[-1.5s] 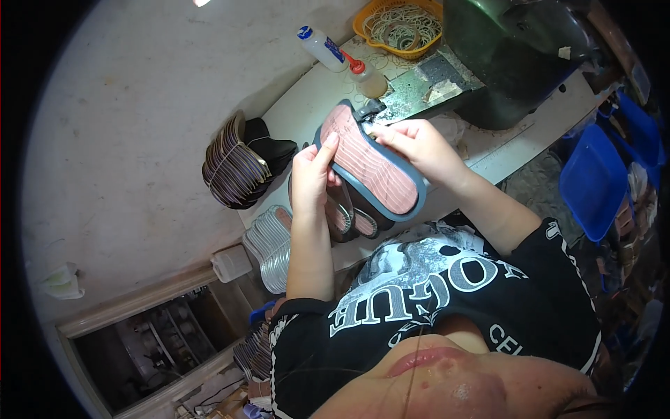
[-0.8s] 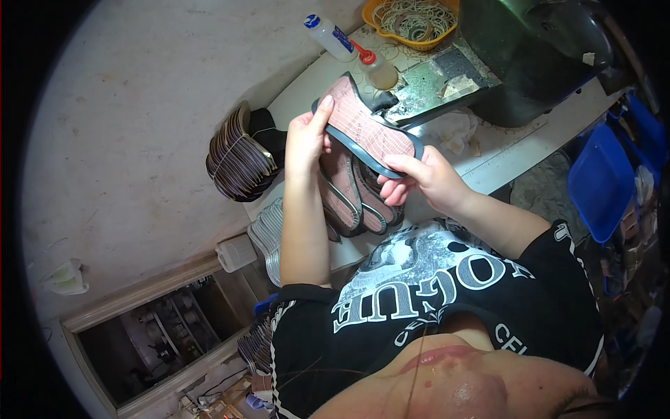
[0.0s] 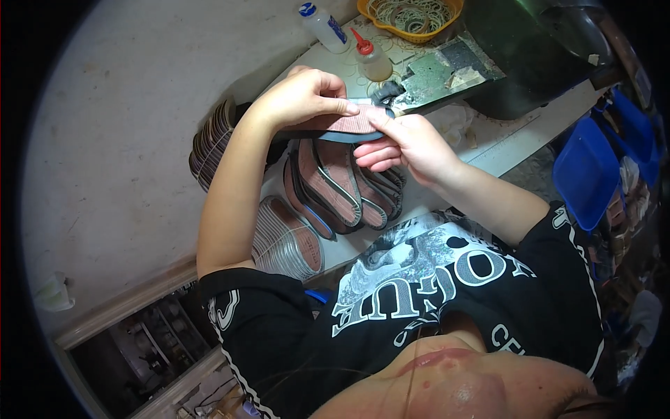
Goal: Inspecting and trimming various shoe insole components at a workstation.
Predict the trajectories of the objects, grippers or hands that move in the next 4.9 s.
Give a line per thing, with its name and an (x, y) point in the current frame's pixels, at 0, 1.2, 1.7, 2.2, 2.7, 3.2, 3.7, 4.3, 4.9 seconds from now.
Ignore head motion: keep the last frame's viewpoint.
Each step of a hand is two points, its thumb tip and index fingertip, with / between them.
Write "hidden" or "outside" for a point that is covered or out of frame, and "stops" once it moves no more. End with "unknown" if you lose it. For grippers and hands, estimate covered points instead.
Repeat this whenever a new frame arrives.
pink insole with dark grey edge binding: (335, 124) (384, 146) (362, 123) (360, 125) (339, 120) (361, 167) (368, 164) (374, 156) (370, 163)
left hand: (352, 112)/(336, 108) (358, 101)/(339, 131) (360, 118)/(354, 110) (349, 111)/(351, 79) (333, 111)/(320, 112) (359, 138)/(350, 158) (363, 130)/(355, 154) (365, 124)/(360, 149) (351, 137)/(355, 151)
right hand: (374, 110)/(360, 136) (402, 173)/(391, 169) (384, 157)/(376, 162) (378, 144)/(367, 157) (374, 111)/(360, 135) (378, 136)/(372, 148) (384, 133)/(388, 153) (391, 125)/(402, 151) (376, 164)/(395, 179)

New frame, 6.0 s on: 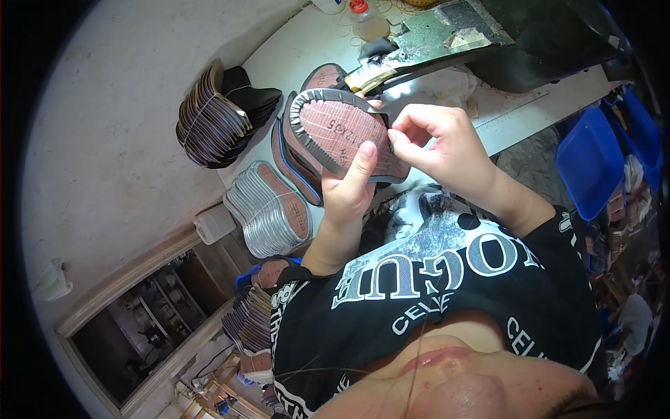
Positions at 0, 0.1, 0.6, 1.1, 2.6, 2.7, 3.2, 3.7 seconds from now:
pink insole with dark grey edge binding: (351, 136) (353, 137) (364, 150) (367, 145) (378, 122) (377, 119) (373, 86) (332, 116)
left hand: (367, 145)/(345, 98) (368, 145)/(348, 101) (330, 130)/(357, 105) (341, 121)/(346, 94) (345, 89)/(333, 94) (342, 83)/(335, 89) (332, 47)/(328, 60) (293, 82)/(321, 72)
right hand: (395, 140)/(400, 141) (401, 136)/(406, 138) (412, 150)/(404, 144) (406, 158)/(404, 135) (407, 163)/(401, 170) (411, 161)/(408, 171) (410, 107)/(401, 125) (368, 142)/(375, 158)

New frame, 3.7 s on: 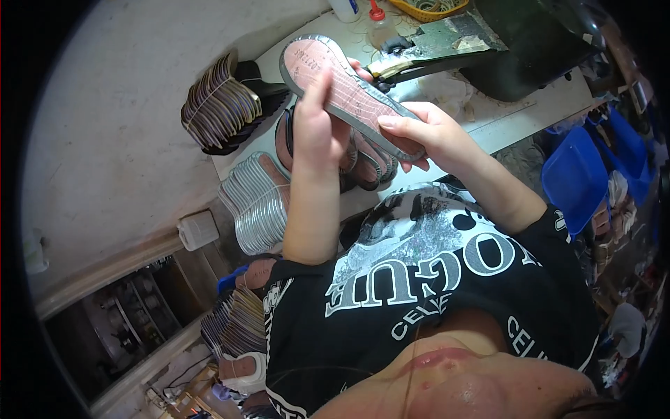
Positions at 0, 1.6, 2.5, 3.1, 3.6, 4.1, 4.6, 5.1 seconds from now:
pink insole with dark grey edge binding: (351, 98) (337, 148) (333, 154) (326, 148) (329, 144) (329, 145) (338, 139) (349, 142)
left hand: (317, 66)/(342, 63) (351, 161)/(378, 131) (341, 188)/(372, 134) (335, 183)/(366, 138) (340, 144)/(371, 150) (341, 143)/(366, 137) (365, 141)/(378, 139) (345, 134)/(353, 123)
right hand: (384, 119)/(386, 140) (401, 153)/(404, 144) (391, 152)/(392, 140) (391, 157)/(391, 150) (388, 141)/(397, 136) (387, 151)/(379, 137) (397, 132)/(403, 128) (417, 159)/(405, 135)

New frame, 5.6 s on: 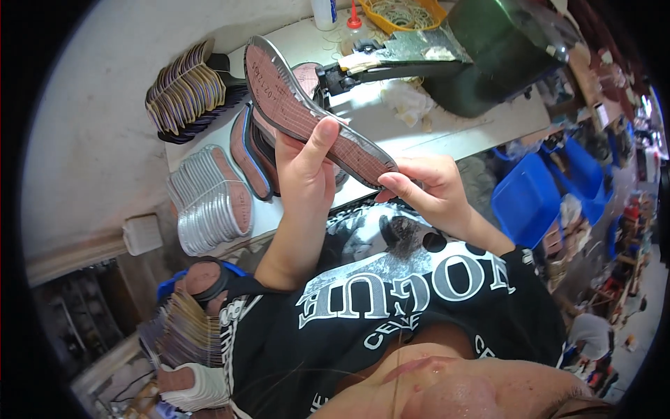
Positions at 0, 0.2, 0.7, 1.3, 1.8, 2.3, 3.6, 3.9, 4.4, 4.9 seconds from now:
pink insole with dark grey edge binding: (309, 117) (322, 128) (342, 139) (348, 84) (344, 46) (249, 120) (283, 161) (276, 138) (292, 128) (258, 142)
left hand: (316, 121)/(314, 108) (327, 121)/(328, 112) (308, 121)/(334, 111) (326, 60)/(323, 63) (324, 29)/(315, 37) (234, 109)/(266, 93) (264, 139)/(257, 123) (276, 151)/(264, 133) (298, 149)/(277, 122) (237, 168)/(298, 119)
right hand: (386, 182)/(377, 179) (378, 209)/(375, 184) (370, 226)/(371, 172) (378, 123)/(364, 144) (364, 77)/(353, 95) (311, 223)/(333, 205) (339, 178)/(341, 202) (353, 151)/(368, 179) (362, 160)/(374, 189) (335, 192)/(331, 175)

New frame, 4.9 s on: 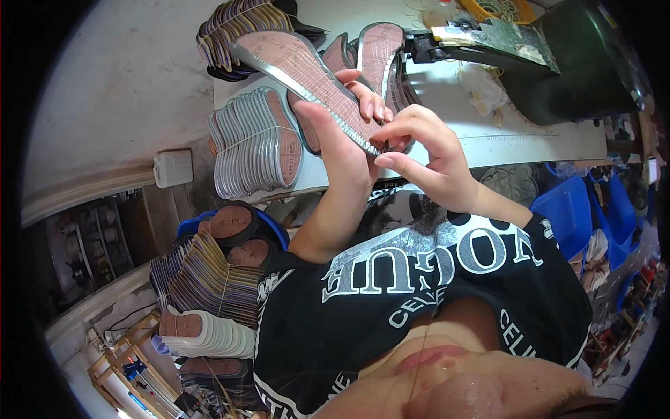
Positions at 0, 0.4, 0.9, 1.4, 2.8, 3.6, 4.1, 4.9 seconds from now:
pink insole with dark grey edge binding: (314, 88) (315, 68) (324, 76) (338, 82) (336, 98) (405, 121) (355, 177) (298, 130)
left hand: (287, 110)/(360, 73) (295, 137)/(359, 74) (306, 95)/(353, 96) (315, 90)/(357, 107) (401, 140)/(397, 118) (399, 265)/(413, 232) (372, 168)/(393, 161) (293, 112)/(313, 113)
right hand: (386, 155)/(386, 137) (383, 161)/(385, 155) (386, 159)/(389, 142) (395, 164)/(406, 146) (434, 142)/(409, 101) (463, 130)/(451, 125) (414, 171)/(400, 154) outside

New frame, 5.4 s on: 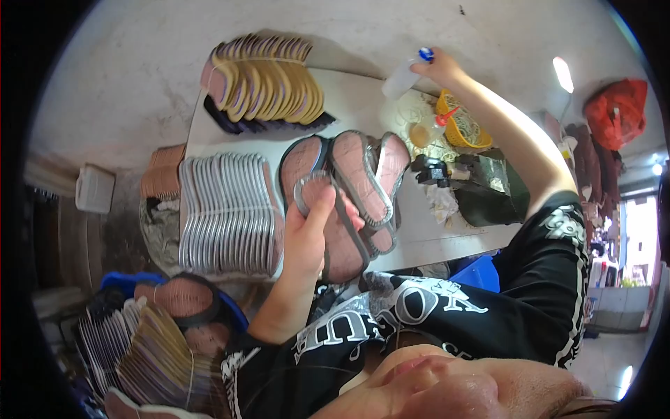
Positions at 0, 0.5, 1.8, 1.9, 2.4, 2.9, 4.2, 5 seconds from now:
pink insole with dark grey edge binding: (335, 228) (372, 242) (395, 262) (391, 261) (365, 251) (354, 226) (411, 272) (433, 266)
white plastic bottle with blue cap: (406, 74) (507, 154) (421, 203) (417, 198) (433, 81) (412, 79) (433, 101) (433, 101)
left hand: (329, 193)/(343, 197) (377, 210)/(381, 206) (403, 238)/(388, 210) (398, 235)/(380, 205) (357, 208)/(361, 201) (351, 197)/(356, 192) (411, 243)/(401, 210) (434, 241)/(433, 204)
right hand: (412, 69)/(426, 55) (554, 134)/(514, 107) (428, 225)/(418, 178) (420, 224)/(413, 175) (421, 52)/(428, 38) (410, 76)/(426, 74) (430, 256)/(433, 211) (455, 247)/(450, 209)

